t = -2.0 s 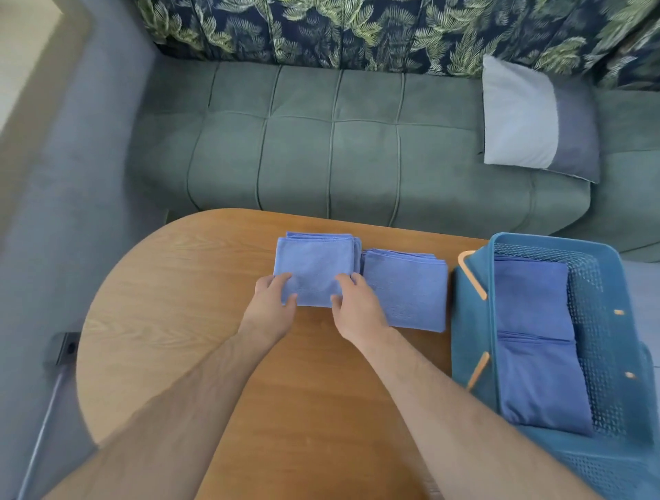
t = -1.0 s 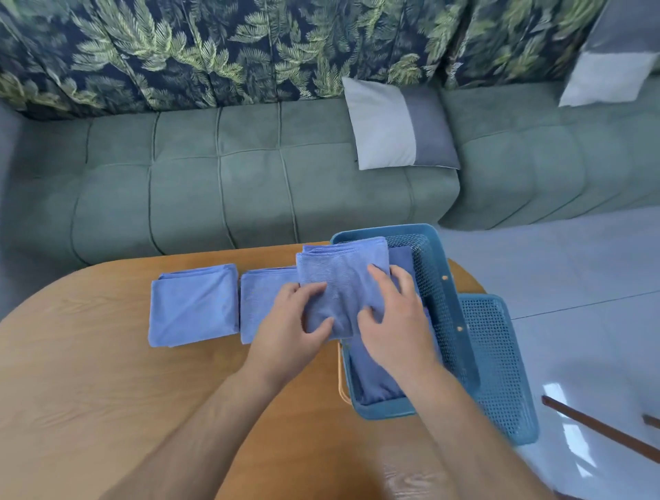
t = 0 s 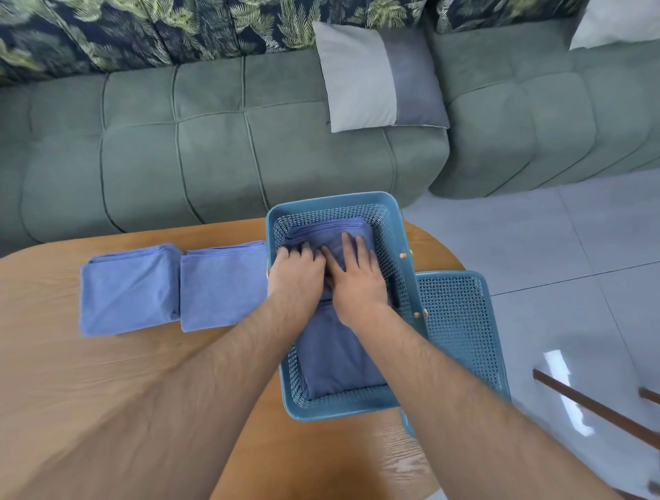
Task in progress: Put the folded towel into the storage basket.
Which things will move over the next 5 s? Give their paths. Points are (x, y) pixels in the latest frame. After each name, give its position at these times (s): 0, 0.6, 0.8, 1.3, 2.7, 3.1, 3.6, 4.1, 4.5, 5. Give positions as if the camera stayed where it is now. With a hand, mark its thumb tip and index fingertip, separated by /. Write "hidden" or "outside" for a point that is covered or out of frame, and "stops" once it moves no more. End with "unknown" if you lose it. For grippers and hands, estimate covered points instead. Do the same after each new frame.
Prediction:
folded blue towel: (131, 291) (131, 291) (131, 291) (138, 287) (343, 337) (341, 343) (339, 340) (340, 348) stops
folded blue towel: (224, 287) (224, 287) (224, 287) (224, 287) (224, 287) (224, 287) (224, 287) (224, 287) (219, 284) (182, 287)
left hand: (313, 268)/(315, 247) (202, 291)/(194, 270) (156, 317)/(144, 295) (111, 314)/(109, 302) (321, 381)/(320, 349) (322, 362)/(324, 309) (328, 362)/(328, 308) (209, 326)/(197, 302) (201, 312)/(194, 296) (169, 315)/(167, 281)
right hand: (331, 279)/(326, 248) (222, 295)/(207, 248) (177, 314)/(160, 277) (143, 309)/(155, 289) (373, 358)/(363, 320) (367, 366)/(363, 327) (355, 358)/(344, 310) (220, 333)/(217, 300) (250, 307)/(256, 285) (218, 308)/(212, 271)

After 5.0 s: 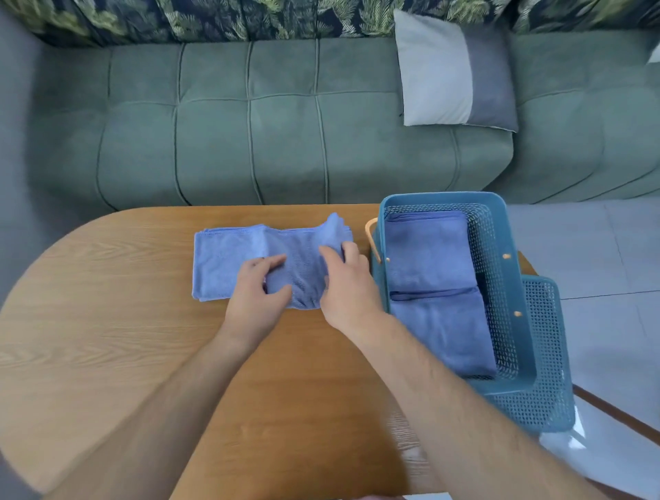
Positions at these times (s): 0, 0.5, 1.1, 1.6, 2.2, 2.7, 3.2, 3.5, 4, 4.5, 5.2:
folded blue towel: (304, 264) (445, 248) (428, 246) (422, 248) (435, 251) stops
folded blue towel: (227, 262) (227, 262) (227, 262) (227, 262) (227, 262) (233, 259) (228, 270) (223, 284) (225, 307) (458, 325) (445, 337)
left hand: (286, 288)/(283, 257) (428, 281)/(416, 241) (412, 272)/(421, 230) (412, 265)/(417, 231) (320, 259)/(318, 235) (220, 290)/(213, 272) (205, 290)/(209, 282) (208, 297)/(204, 286) (222, 330)/(220, 291) (453, 355)/(449, 308) (433, 356)/(437, 298)
right hand: (329, 286)/(324, 251) (469, 272)/(471, 236) (420, 267)/(430, 229) (413, 265)/(421, 232) (332, 270)/(329, 237) (241, 281)/(251, 265) (254, 287)/(259, 275) (251, 300)/(257, 291) (251, 332)/(245, 290) (473, 363)/(478, 309) (461, 368)/(444, 313)

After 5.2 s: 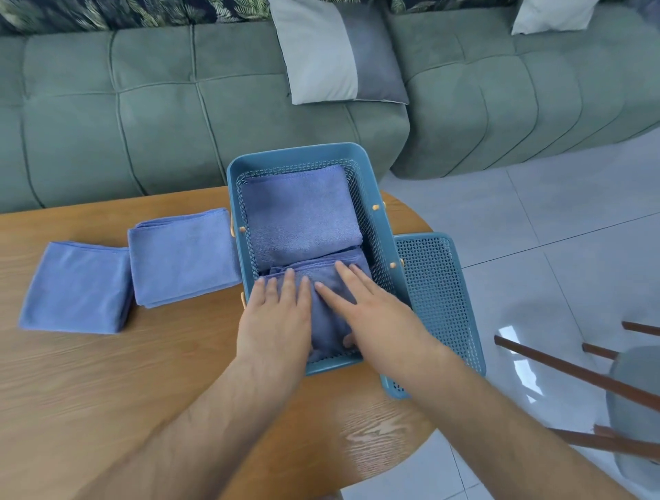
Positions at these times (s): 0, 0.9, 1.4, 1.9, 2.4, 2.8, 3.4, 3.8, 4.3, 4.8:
folded blue towel: (185, 258) (185, 258) (180, 252) (123, 254) (298, 199) (304, 205) stops
folded blue towel: (79, 288) (79, 288) (79, 288) (79, 288) (79, 288) (79, 288) (79, 288) (79, 288) (76, 286) (38, 284)
left hand: (312, 329)/(306, 263) (158, 273)/(151, 254) (164, 275)/(151, 256) (103, 283)/(101, 247) (284, 227)/(272, 181) (283, 237)/(284, 196) (280, 235)/(273, 201) (109, 269)/(94, 237) (69, 311)/(56, 282) (35, 312)/(21, 283)
right hand: (347, 336)/(318, 278) (170, 284)/(157, 244) (199, 263)/(208, 240) (163, 267)/(147, 225) (327, 215)/(324, 167) (294, 227)/(297, 181) (292, 222)/(293, 190) (103, 266)/(113, 232) (97, 305)/(105, 289) (80, 296)/(76, 261)

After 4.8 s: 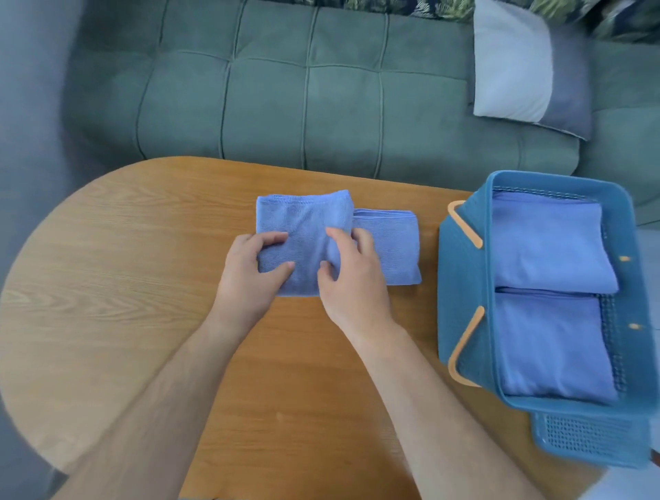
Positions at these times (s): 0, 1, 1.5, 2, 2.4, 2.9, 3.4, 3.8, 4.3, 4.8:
folded blue towel: (304, 242) (547, 339) (555, 347) stops
folded blue towel: (390, 246) (390, 246) (390, 246) (390, 246) (373, 244) (416, 231) (556, 240) (543, 238) (547, 243) (547, 243)
left hand: (290, 264)/(285, 236) (526, 391)/(537, 320) (549, 366)/(553, 305) (375, 257)/(370, 226) (356, 261)/(353, 234) (395, 258)/(389, 221) (537, 264)/(523, 228) (529, 270)/(534, 220) (575, 279)/(563, 233) outside
right hand: (327, 261)/(329, 229) (536, 374)/(564, 313) (552, 348)/(564, 304) (393, 264)/(393, 226) (382, 259)/(378, 233) (451, 247)/(440, 209) (582, 256)/(591, 227) (538, 257)/(551, 220) (603, 277)/(608, 245) outside

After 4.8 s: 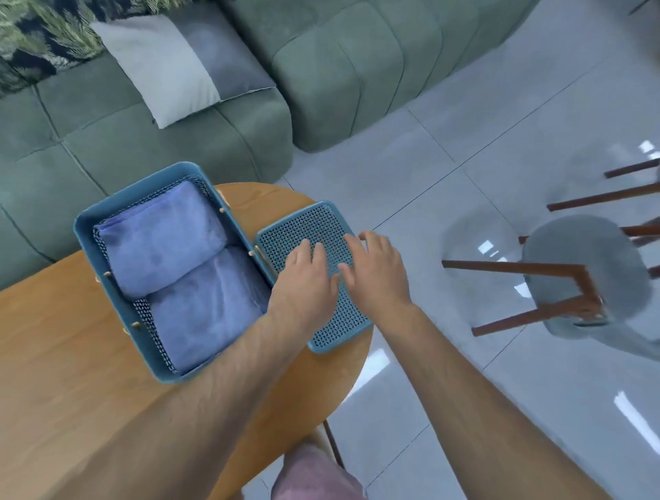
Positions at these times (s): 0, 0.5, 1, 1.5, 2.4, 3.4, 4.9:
teal perforated basket lid: (313, 270) (317, 272) (363, 276) (354, 281) (307, 231) (181, 269) (178, 267)
left hand: (336, 272)/(318, 241) (329, 305)/(298, 281) (353, 296)/(326, 269) (346, 288)/(324, 263) (281, 270)/(211, 217) (166, 301)/(97, 292) (199, 272)/(179, 244)
right hand: (343, 265)/(350, 239) (339, 282)/(357, 244) (374, 299)/(415, 261) (388, 296)/(401, 270) (337, 258)/(381, 200) (206, 278)/(245, 229) (214, 248)/(224, 213)

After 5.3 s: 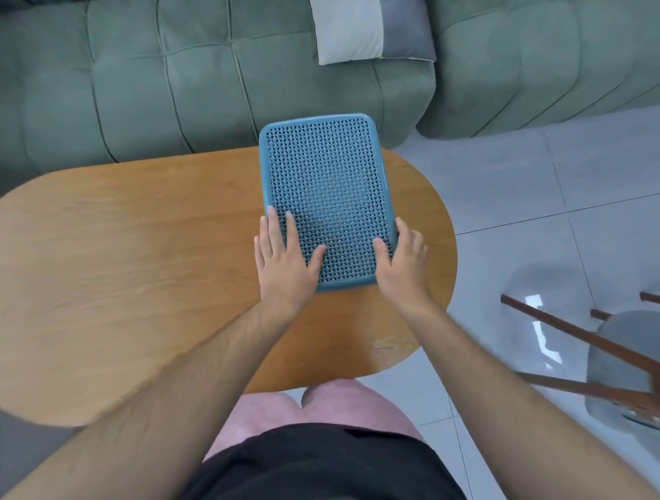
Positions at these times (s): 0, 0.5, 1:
left hand: (320, 247)/(285, 217) (302, 276)/(280, 280) (301, 281)/(280, 285)
right hand: (379, 241)/(399, 222) (389, 264)/(394, 267) (388, 262)/(394, 269)

